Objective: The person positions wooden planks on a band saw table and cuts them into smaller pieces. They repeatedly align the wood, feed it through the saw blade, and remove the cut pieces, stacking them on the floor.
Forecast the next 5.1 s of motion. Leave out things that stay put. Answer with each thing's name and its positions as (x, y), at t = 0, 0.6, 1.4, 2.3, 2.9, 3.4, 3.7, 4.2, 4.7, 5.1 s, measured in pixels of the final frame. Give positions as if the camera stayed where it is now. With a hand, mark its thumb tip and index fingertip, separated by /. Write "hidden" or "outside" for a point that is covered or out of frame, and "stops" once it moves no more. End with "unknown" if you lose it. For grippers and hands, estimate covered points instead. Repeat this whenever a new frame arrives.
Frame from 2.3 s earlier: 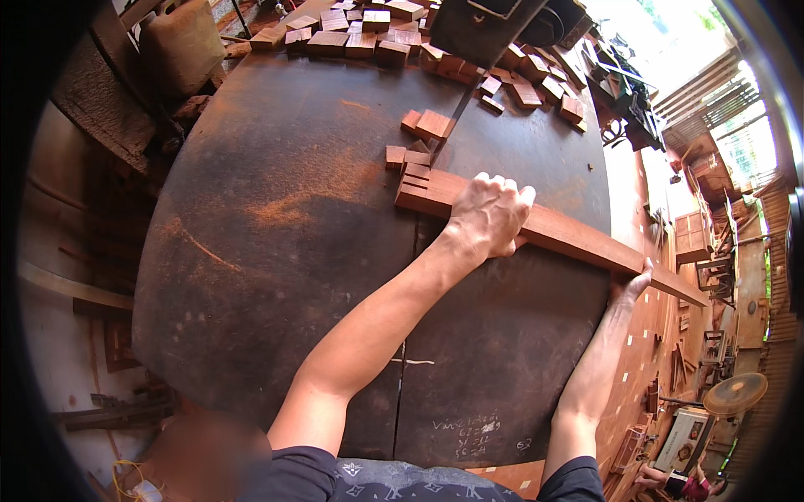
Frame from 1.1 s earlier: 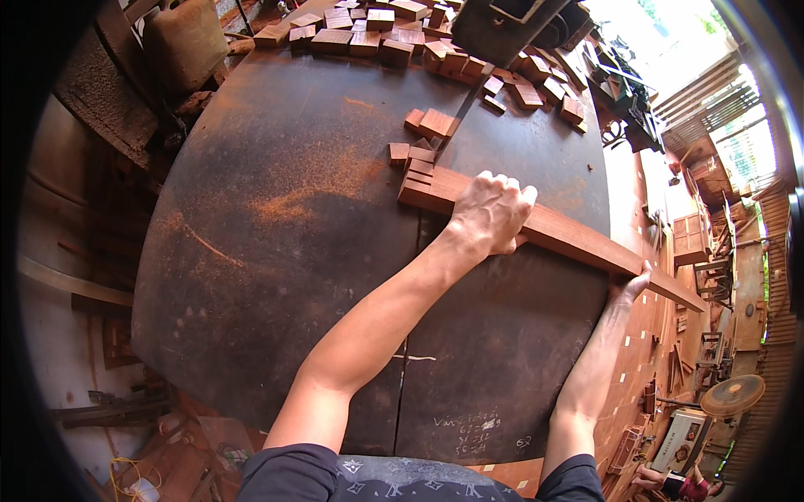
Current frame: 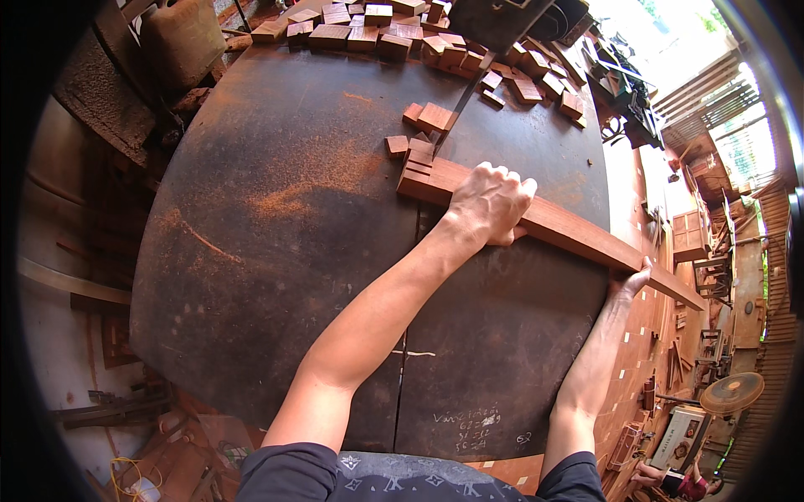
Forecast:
left hand: (519, 229)/(514, 196) (520, 231)/(514, 198) (518, 228)/(513, 195) (520, 230)/(514, 198) (520, 228)/(514, 193) (522, 227)/(515, 192) (522, 228)/(518, 195) (532, 227)/(530, 196) stops

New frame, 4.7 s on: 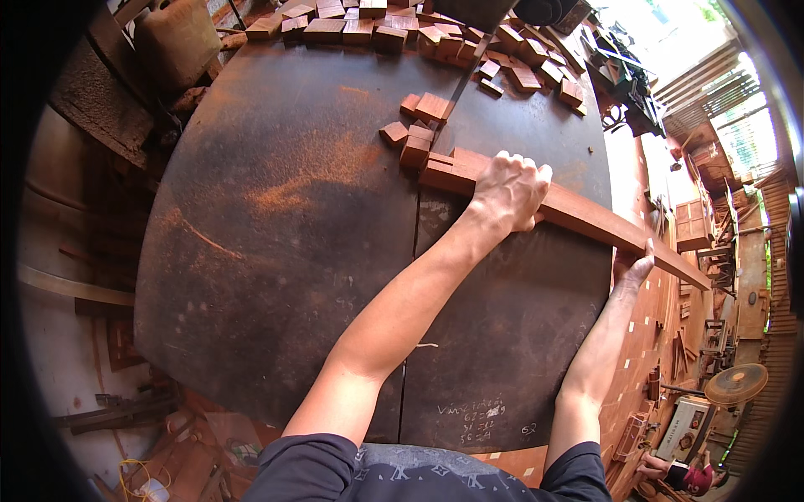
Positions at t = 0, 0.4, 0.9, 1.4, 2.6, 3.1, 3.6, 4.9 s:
long reddish wooden plank with slotted end: (569, 208) (570, 209) (570, 207) (569, 205) (585, 233) (669, 299) (760, 334) hidden
left hand: (535, 214)/(532, 183) (535, 214)/(531, 182) (535, 213)/(532, 183) (536, 212)/(531, 181) (548, 244)/(547, 211) (588, 302)/(595, 260) (316, 298)/(282, 245) (405, 380)/(407, 377)
right hand: (651, 240)/(640, 225) (652, 239)/(641, 228) (651, 239)/(640, 225) (651, 239)/(640, 225) (673, 259)/(663, 245) unknown

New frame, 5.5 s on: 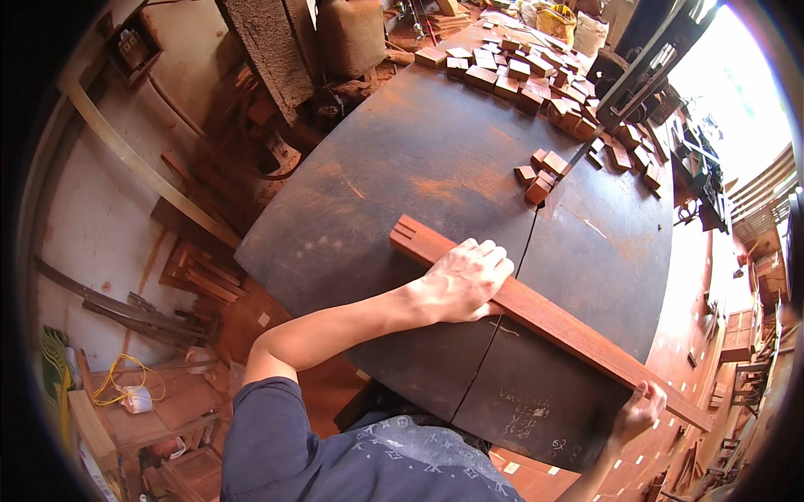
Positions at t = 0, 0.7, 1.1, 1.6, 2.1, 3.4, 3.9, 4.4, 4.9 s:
long reddish wooden plank with slotted end: (546, 319) (568, 322) (627, 279) (624, 281) (624, 275) stops
left hand: (489, 303)/(499, 271) (510, 307)/(516, 277) (586, 266)/(593, 243) (592, 272)/(594, 245) (590, 266)/(593, 238) stops
right hand: (644, 384)/(650, 385) (656, 365)/(645, 369) (698, 306)/(692, 294) (692, 314)/(686, 301) (693, 313)/(686, 300) stops

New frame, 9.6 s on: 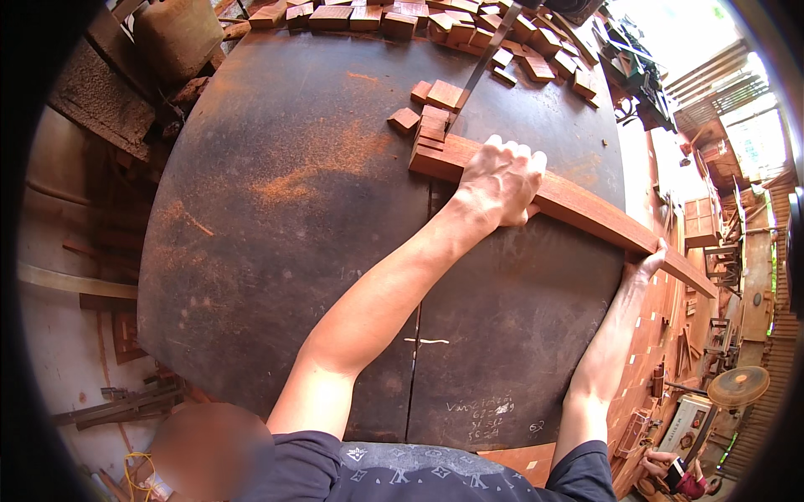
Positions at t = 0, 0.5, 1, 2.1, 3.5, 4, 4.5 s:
long reddish wooden plank with slotted end: (570, 203) (571, 203) (574, 225) (581, 237) (581, 201) stops
left hand: (531, 206)/(526, 169) (532, 205)/(525, 169) (549, 241)/(532, 199) (551, 241)/(555, 224) (547, 207)/(543, 175) stops
right hand: (663, 236)/(654, 213) (666, 242)/(654, 219) (673, 254)/(652, 225) (677, 265)/(659, 239) (661, 228)/(650, 213) stops

